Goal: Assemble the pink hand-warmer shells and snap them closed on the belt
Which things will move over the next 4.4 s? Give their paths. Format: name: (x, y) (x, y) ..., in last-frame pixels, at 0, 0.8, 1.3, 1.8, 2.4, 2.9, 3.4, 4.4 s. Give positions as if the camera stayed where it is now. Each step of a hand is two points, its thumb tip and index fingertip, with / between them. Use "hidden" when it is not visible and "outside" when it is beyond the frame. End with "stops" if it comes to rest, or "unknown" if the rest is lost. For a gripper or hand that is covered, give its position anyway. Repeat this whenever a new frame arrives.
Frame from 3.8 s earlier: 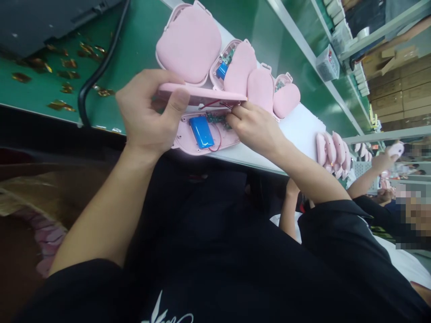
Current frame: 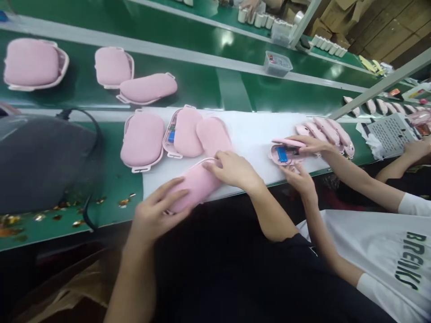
pink hand-warmer shell: (194, 186) (191, 187) (181, 187) (182, 184) (188, 184) (186, 182) (185, 182) (189, 181)
left hand: (194, 199)/(197, 187) (183, 197)/(181, 176) unknown
right hand: (202, 158)/(213, 159) (216, 190)/(215, 176) (209, 180)/(208, 179) (204, 169)/(196, 174) (200, 171)/(195, 173) (177, 169)/(183, 176) (191, 169)/(188, 170) (197, 167)/(195, 169)

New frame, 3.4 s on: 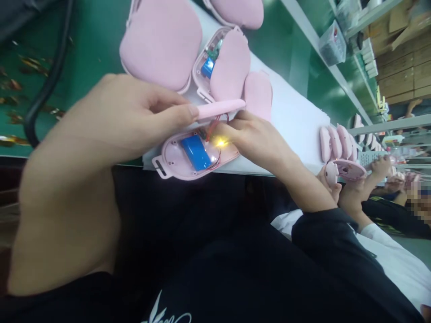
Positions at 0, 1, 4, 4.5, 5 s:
pink hand-warmer shell: (199, 142) (203, 142) (262, 106) stops
pink hand-warmer shell: hidden hidden hidden (222, 142) (204, 140)
left hand: (197, 103)/(186, 117) (198, 126)/(192, 129) unknown
right hand: (225, 130)/(218, 130) (228, 130)/(219, 130) (296, 180)/(286, 168) (274, 163)/(265, 151) (244, 155)/(242, 142)

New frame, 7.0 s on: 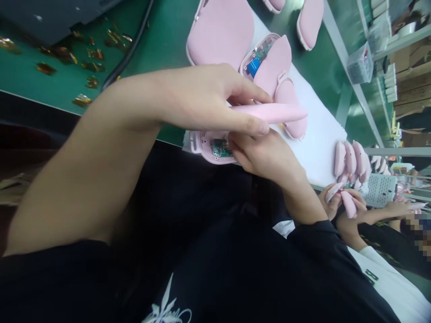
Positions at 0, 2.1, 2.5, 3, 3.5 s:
pink hand-warmer shell: (239, 135) (238, 113) (242, 125) (247, 126) (236, 126)
left hand: (270, 132)/(274, 125) (246, 57)/(260, 79) (271, 85)/(260, 105) (273, 106)/(267, 100) (264, 98)/(262, 88)
right hand: (233, 142)/(225, 136) (231, 126)/(225, 132) (235, 144)/(230, 147) (237, 156)/(227, 154) (230, 148)/(221, 145)

